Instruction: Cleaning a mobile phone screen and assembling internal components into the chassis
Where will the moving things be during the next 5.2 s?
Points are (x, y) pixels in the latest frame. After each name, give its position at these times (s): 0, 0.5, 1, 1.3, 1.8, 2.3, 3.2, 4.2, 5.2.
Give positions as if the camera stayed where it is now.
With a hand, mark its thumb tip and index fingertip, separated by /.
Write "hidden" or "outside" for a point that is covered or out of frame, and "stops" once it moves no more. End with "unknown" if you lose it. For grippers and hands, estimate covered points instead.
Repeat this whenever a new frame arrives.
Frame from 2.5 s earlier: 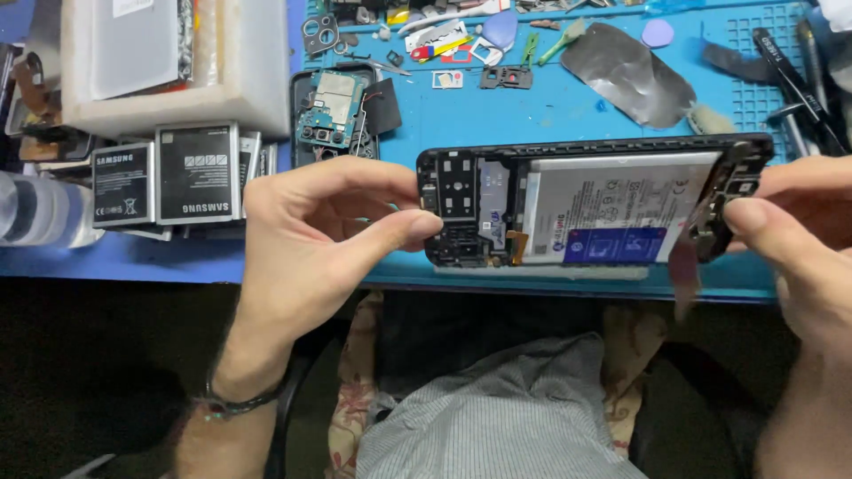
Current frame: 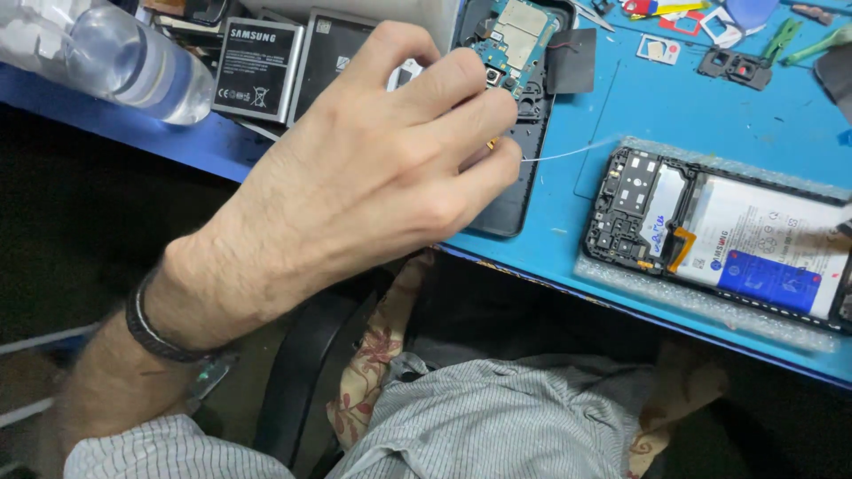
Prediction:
small teal charging board: hidden (483, 116) (427, 179) (363, 168) (417, 169) (591, 265) outside outside outside
thin white antenna cable: (549, 157) (549, 157) (549, 157) (475, 182) (481, 152) (486, 127) stops
left hand: (485, 120)/(473, 150) (425, 78)/(460, 98) (379, 202)/(364, 186) (311, 184)/(314, 166) (256, 222)/(310, 189) (527, 317)/(551, 311) outside outside (765, 337)/(829, 209)

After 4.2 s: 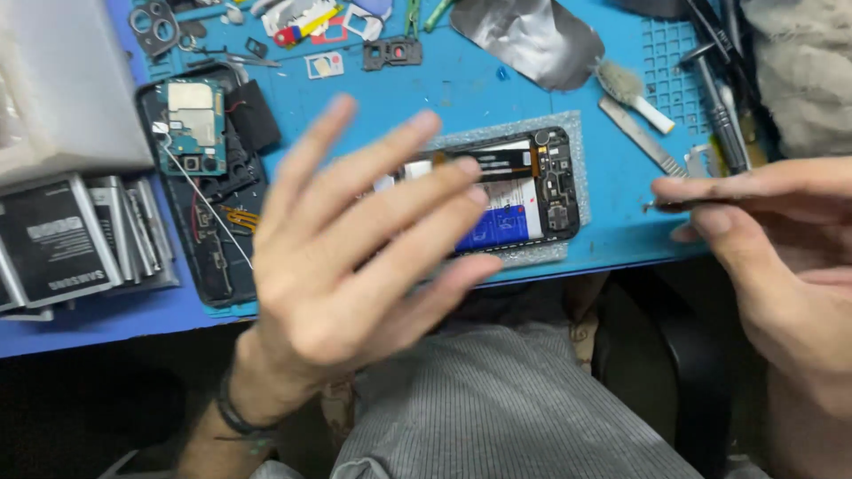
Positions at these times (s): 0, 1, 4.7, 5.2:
small teal charging board: (692, 204) (568, 175) hidden (551, 192)
left hand: (517, 279)/(486, 191) (521, 271)/(485, 163) (184, 278)/(216, 310) (253, 313)/(272, 298)
right hand: (693, 198)/(717, 185) (624, 228)/(582, 195) unknown

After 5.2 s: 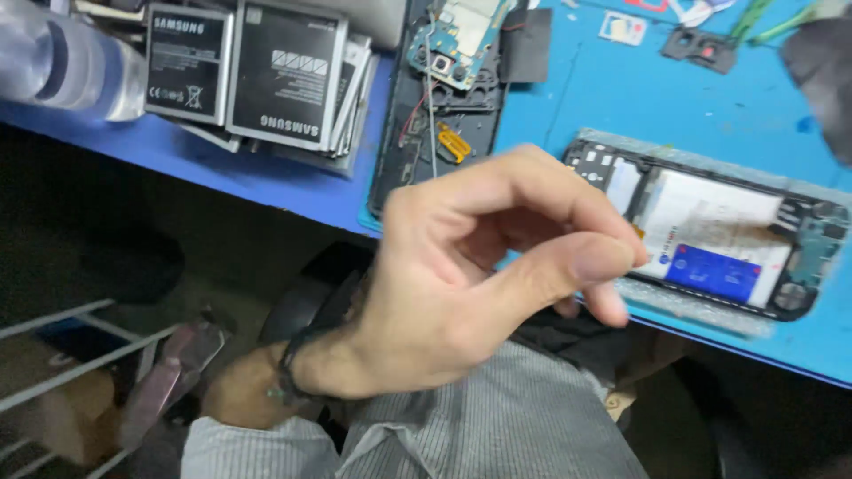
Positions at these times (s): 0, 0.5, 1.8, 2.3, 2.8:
left hand: (621, 257)/(620, 249) (712, 303)/(738, 316) outside outside outside
right hand: (824, 426)/(788, 437) outside outside outside outside

